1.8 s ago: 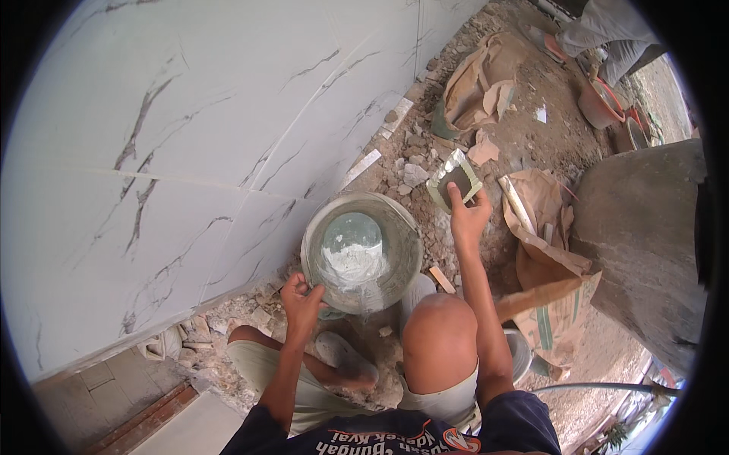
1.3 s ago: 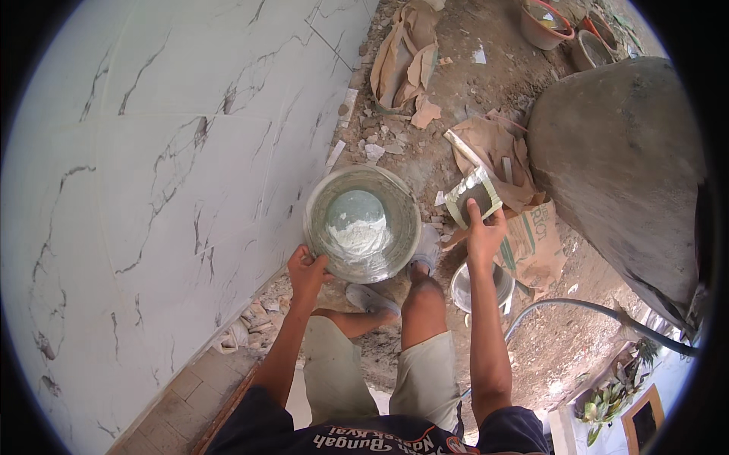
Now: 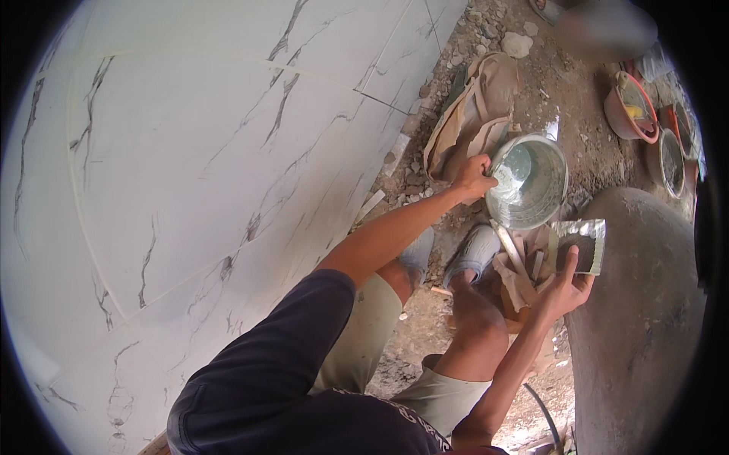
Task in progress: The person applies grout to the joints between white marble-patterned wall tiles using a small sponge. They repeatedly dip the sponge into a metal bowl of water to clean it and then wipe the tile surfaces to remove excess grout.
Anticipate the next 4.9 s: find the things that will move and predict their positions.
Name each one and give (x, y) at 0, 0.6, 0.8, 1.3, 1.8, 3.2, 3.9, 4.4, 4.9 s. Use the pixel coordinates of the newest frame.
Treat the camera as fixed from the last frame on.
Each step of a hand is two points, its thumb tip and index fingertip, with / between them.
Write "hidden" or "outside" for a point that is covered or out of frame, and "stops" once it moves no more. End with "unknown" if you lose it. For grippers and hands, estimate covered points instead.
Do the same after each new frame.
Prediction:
grey-green grout bucket: (526, 182) (515, 163) (515, 163) (515, 163) (515, 163) (515, 169) (522, 171) stops
small square grout sponge: (578, 247) (599, 138) (604, 139) (604, 143) (601, 141) (504, 170) (515, 128) (455, 73) (474, 64)
crumpled brown and green cement bag: (470, 116) (470, 116) (470, 116) (477, 100) (503, 29) (544, 67) stops
left hand: (493, 181)/(486, 171) (420, 152)/(410, 159) (422, 169)/(407, 160) (424, 150)/(422, 134) (453, 80)/(447, 65) (486, 154)/(480, 159) (457, 160)/(452, 153) (443, 164)/(443, 117) (501, 173)/(506, 152)
right hand: (576, 247)/(583, 242) (598, 139)/(607, 134) (602, 141)/(612, 136) (604, 145)/(616, 139) (600, 145)/(610, 138) (509, 182)/(510, 164) (515, 133)/(517, 105) (453, 80)/(462, 71) (477, 65)/(485, 63)

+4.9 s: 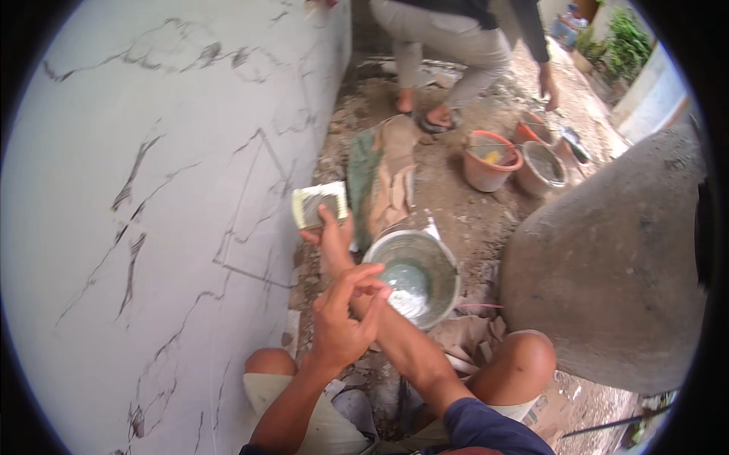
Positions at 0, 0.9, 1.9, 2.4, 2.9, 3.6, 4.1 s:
small square grout sponge: (320, 206) (332, 178) (329, 191) (341, 175) (322, 189) (366, 100) (336, 138)
left hand: (384, 290)/(376, 266) (380, 289)/(366, 266) (324, 271)/(306, 255) (273, 275)/(264, 250) (313, 280)/(289, 263) (329, 241)/(309, 222) (296, 257)/(267, 240)
right hand: (322, 205)/(330, 200) (364, 183)/(332, 170) (361, 190)/(330, 177) (377, 176)/(337, 160) (355, 187)/(318, 176) (384, 103)/(383, 90) (363, 130)/(345, 120)

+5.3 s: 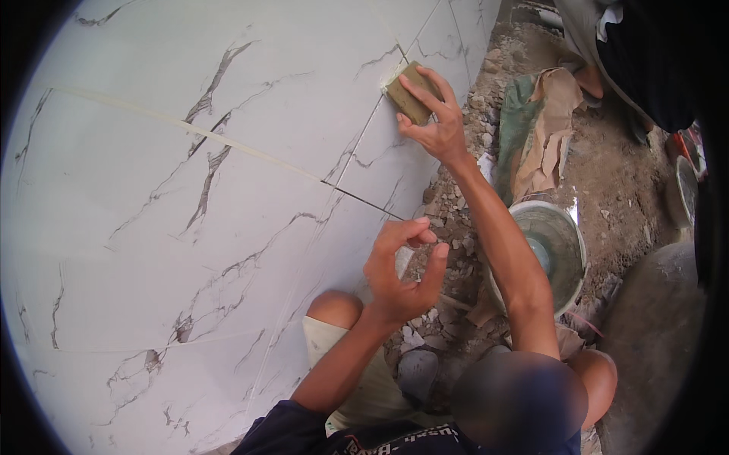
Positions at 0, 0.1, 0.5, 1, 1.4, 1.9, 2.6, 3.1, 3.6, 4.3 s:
small square grout sponge: (412, 93) (416, 111) (392, 105) (441, 102) (406, 75) (403, 79) (428, 88) (430, 113) (394, 107) (388, 105)
left hand: (440, 246)/(419, 219) (439, 246)/(417, 219) (438, 247)/(416, 219) (437, 245)/(417, 220) (442, 248)/(425, 224) (428, 249)/(411, 228) (425, 245)/(410, 223) (440, 246)/(428, 223) (422, 260)/(407, 238) (425, 244)/(406, 221)
right hand: (399, 120)/(399, 84) (410, 132)/(409, 96) (384, 108)/(392, 89) (449, 100)/(448, 99) (422, 98)/(415, 61) (417, 101)/(406, 69) (429, 104)/(427, 75) (422, 122)/(424, 108) (402, 119)/(395, 86) (399, 132)/(394, 100)

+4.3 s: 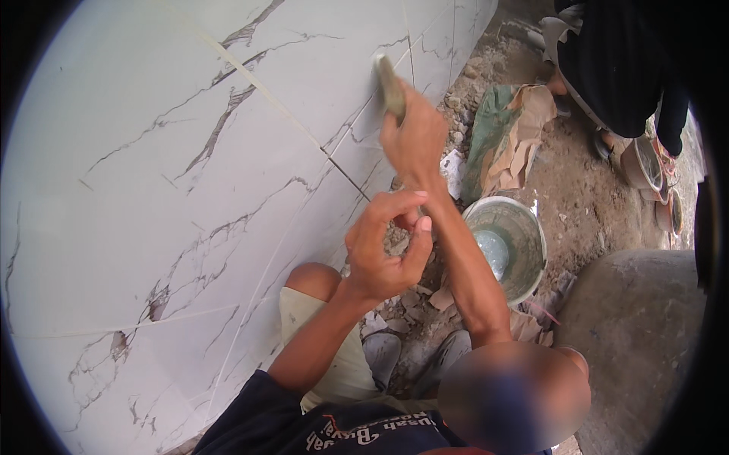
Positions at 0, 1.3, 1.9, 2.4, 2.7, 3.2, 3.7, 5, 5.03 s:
small square grout sponge: (390, 86) (452, 126) (419, 102) (378, 145) (443, 93) (441, 107) (429, 102) (420, 179) (414, 184)
left hand: (423, 219)/(415, 193) (425, 225)/(423, 199) (424, 229)/(419, 203) (426, 224)/(423, 200) (423, 227)/(413, 197) (427, 215)/(387, 156) (427, 221)/(395, 164) (407, 187)/(408, 178) (411, 187)/(412, 178)
right hand: (395, 114)/(396, 83) (473, 154)/(461, 114) (409, 115)/(426, 96) (388, 159)/(389, 140) (443, 99)/(449, 87) (476, 140)/(440, 106) (420, 118)/(428, 94) (492, 126)/(490, 121) (501, 139)/(499, 130)

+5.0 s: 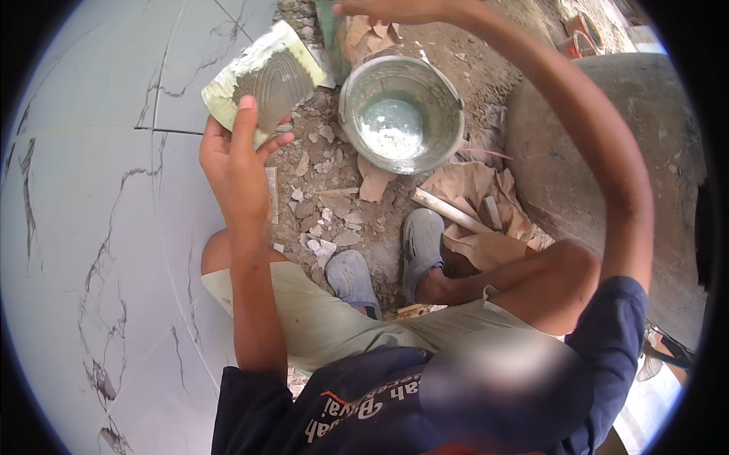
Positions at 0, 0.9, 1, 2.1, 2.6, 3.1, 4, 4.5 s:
small square grout sponge: (264, 84) (299, 96) (290, 94) (238, 88) (258, 94) (261, 96) (305, 104) (392, 95)
small flat wood scrap: (338, 191) (338, 191) (319, 174) (264, 43) (237, 58) (263, 47) hidden hidden
left hand: (258, 87)/(264, 81) (305, 97)/(291, 90) (297, 95)/(283, 90) (255, 97)/(218, 95) (274, 105)/(241, 98) (273, 116)/(236, 98) (305, 125)/(295, 100) (343, 106)/(344, 96)
right hand: outside (343, 196)/(340, 190) (337, 196)/(336, 191) (303, 92)/(304, 62) (301, 94)/(287, 61) (324, 90)/(313, 56) (396, 126)/(387, 75) (409, 94)/(405, 74)

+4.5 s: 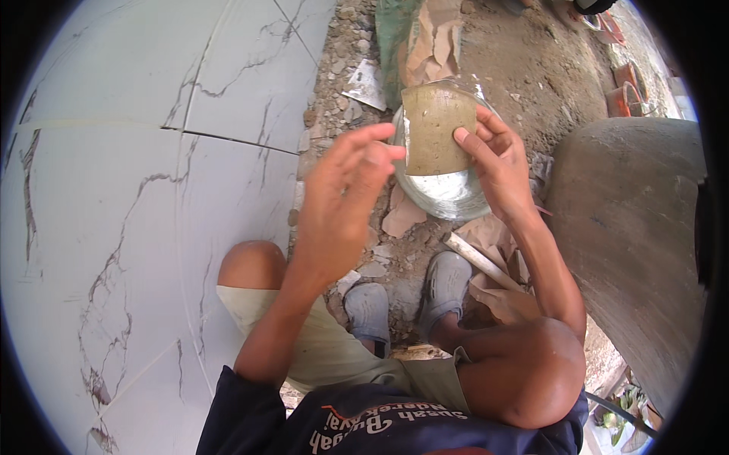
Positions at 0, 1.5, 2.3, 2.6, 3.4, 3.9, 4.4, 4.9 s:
small square grout sponge: (439, 131) (452, 176) (269, 66) (241, 66) (254, 66) (278, 37) (224, 117) (280, 37)
left hand: (388, 148)/(388, 130) (359, 148)/(355, 121) (458, 303)/(441, 273) (453, 284)/(440, 255) (448, 270)/(434, 245) (448, 266)/(434, 246) (442, 260)/(427, 240) (445, 252)/(429, 234)
right hand: (457, 133)/(454, 108) (457, 179)/(441, 160) (295, 84)/(269, 52) (255, 84)/(241, 54) (264, 83)/(256, 55) (281, 58)/(288, 40) (245, 119)/(228, 101) (278, 53)/(288, 44)

